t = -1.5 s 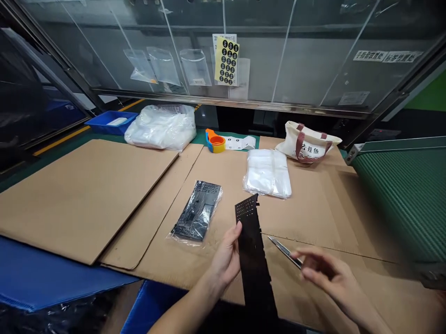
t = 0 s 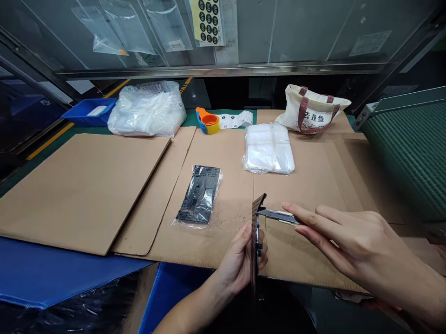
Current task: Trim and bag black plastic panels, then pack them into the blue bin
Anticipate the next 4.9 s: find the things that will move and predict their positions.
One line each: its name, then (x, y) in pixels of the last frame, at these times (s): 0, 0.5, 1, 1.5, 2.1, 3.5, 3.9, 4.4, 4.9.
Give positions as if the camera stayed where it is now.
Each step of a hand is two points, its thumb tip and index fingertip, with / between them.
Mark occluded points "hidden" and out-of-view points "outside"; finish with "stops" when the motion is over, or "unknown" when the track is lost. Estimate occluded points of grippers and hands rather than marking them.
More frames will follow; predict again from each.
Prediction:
black perforated plastic panel: (256, 250) (255, 251) (256, 251) (255, 251) (238, 249) (247, 225) (261, 220) (286, 221) (289, 225)
utility knife: (287, 218) (285, 216) (285, 219) (285, 220) (340, 223) outside (332, 223) (356, 243) (356, 243)
left hand: (261, 231)/(253, 233) (258, 228)/(254, 233) (258, 227)/(258, 233) (254, 227)/(257, 234) (244, 223)/(247, 227) (247, 216)/(246, 213) (236, 218)/(233, 202) (230, 234)/(250, 214) (230, 214)/(248, 216)
right hand: (303, 231)/(283, 207) (302, 228)/(283, 204) (304, 231)/(284, 206) (306, 233)/(285, 206) (338, 222)/(326, 216) (414, 317)/(393, 330) (330, 224)/(332, 213) (335, 215)/(314, 215) (357, 216)/(320, 214)

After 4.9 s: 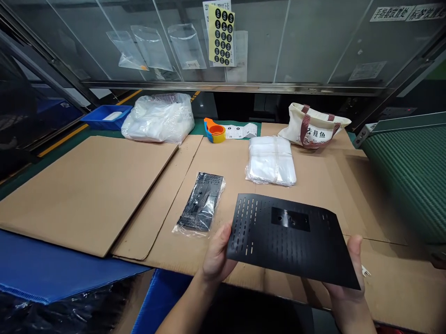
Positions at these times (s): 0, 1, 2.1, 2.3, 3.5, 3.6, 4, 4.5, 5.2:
black perforated plastic panel: (289, 238) (284, 235) (274, 225) (276, 228) (327, 206) (317, 202) (306, 205) (299, 201) (283, 212)
left hand: (232, 222)/(249, 225) (232, 215)/(233, 206) (235, 238)/(208, 207) (237, 243)/(221, 205) (266, 170)/(263, 168) (269, 169)/(265, 167) (267, 156)/(264, 152) (271, 169)/(269, 167) (272, 155)/(263, 162)
right hand: (357, 232)/(320, 228) (354, 240)/(309, 233) (306, 241)/(333, 211) (306, 241)/(313, 215) (331, 236)/(326, 234) (322, 229)/(316, 227) (311, 226)/(306, 225) (305, 228)/(298, 228) (305, 226)/(297, 221)

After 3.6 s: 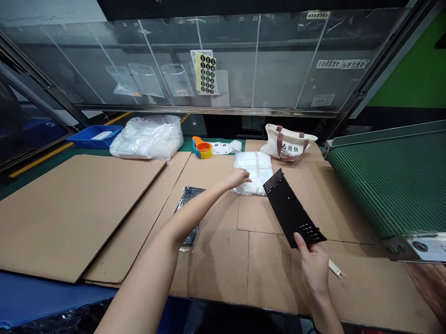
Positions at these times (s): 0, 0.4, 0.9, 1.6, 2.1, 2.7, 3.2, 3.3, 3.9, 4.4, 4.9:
black perforated plastic panel: (291, 209) (283, 212) (276, 209) (262, 220) (271, 210) (271, 205) (286, 198) (281, 197) (239, 216) (180, 207) (190, 217)
clear plastic bag: hidden hidden hidden (248, 174) (252, 181) (264, 196) (286, 201) (280, 200) (238, 217) (179, 210) (190, 218)
left hand: (251, 181)/(248, 179) (249, 169)/(247, 166) (253, 181)/(252, 179) (252, 168)/(244, 175) (260, 187)/(255, 192) (278, 220)/(271, 218) (271, 256)/(263, 257) (256, 231)/(251, 228) (229, 223)/(230, 204) (173, 199)/(175, 196) (184, 202)/(175, 193)
right hand: (296, 232)/(293, 233) (287, 231)/(285, 232) (280, 232)/(277, 235) (281, 231)/(276, 228) (272, 230)/(272, 231) (271, 227)/(272, 226) (275, 228)/(277, 221) (274, 232)/(280, 218) (273, 231)/(271, 226) (246, 258)/(242, 264) (251, 259)/(249, 265)

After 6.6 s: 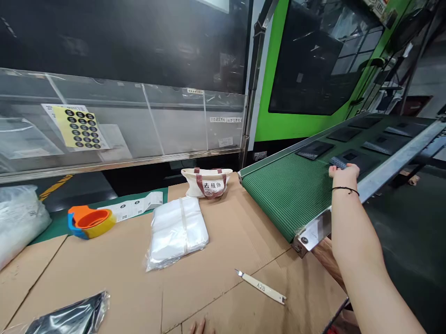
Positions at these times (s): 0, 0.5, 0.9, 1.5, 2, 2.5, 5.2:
black perforated plastic panel: (340, 163) (311, 169) (276, 177) (149, 306) (189, 309) (181, 297) (167, 306)

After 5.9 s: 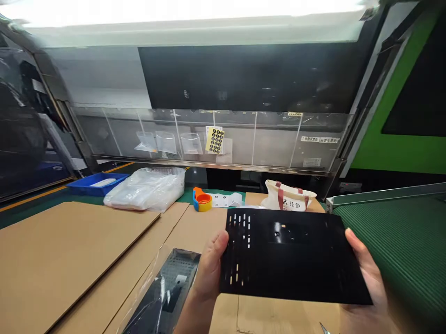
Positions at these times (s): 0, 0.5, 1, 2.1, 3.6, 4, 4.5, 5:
black perforated plastic panel: (293, 255) (288, 246) (286, 244) (288, 240) (325, 287) (328, 283) (317, 281) (315, 281)
left hand: (225, 231)/(241, 231) (226, 217)/(241, 222) (227, 217)/(234, 213) (229, 254)/(207, 227) (265, 246)/(259, 238) (249, 231)/(253, 229) (247, 229)/(248, 237) (247, 234)/(247, 239)
right hand: (343, 226)/(327, 227) (329, 239)/(309, 231) (335, 230)/(319, 222) (327, 248)/(372, 233) outside/(346, 332) (353, 332)/(350, 325) (335, 319)/(332, 314) (327, 320)/(327, 317)

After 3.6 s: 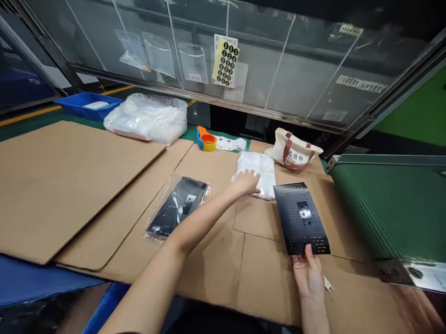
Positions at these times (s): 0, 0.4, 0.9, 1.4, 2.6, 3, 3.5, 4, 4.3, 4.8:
black perforated plastic panel: (302, 218) (305, 216) (297, 214) (295, 214) (271, 206) (266, 208) (290, 211) (268, 222) (269, 223) (267, 214)
clear plastic bag: hidden hidden hidden hidden hidden (250, 173) (248, 176) (252, 182) (247, 187) (262, 198)
left hand: (261, 186)/(258, 180) (249, 174)/(253, 173) (247, 172)/(247, 179) (247, 176)/(246, 180) (256, 177)/(253, 178) (255, 163)/(253, 164) (244, 173)/(243, 172) (250, 182)/(250, 185) (251, 191)/(257, 187) (258, 218)/(268, 207)
right hand: (306, 243)/(306, 242) (312, 242)/(310, 239) (302, 235)/(300, 232) (296, 235)/(295, 233) (275, 230)/(270, 233) (271, 227)/(266, 229) (288, 238)/(288, 239) (280, 243)/(278, 241) (274, 246)/(275, 244) (265, 240)/(266, 240)

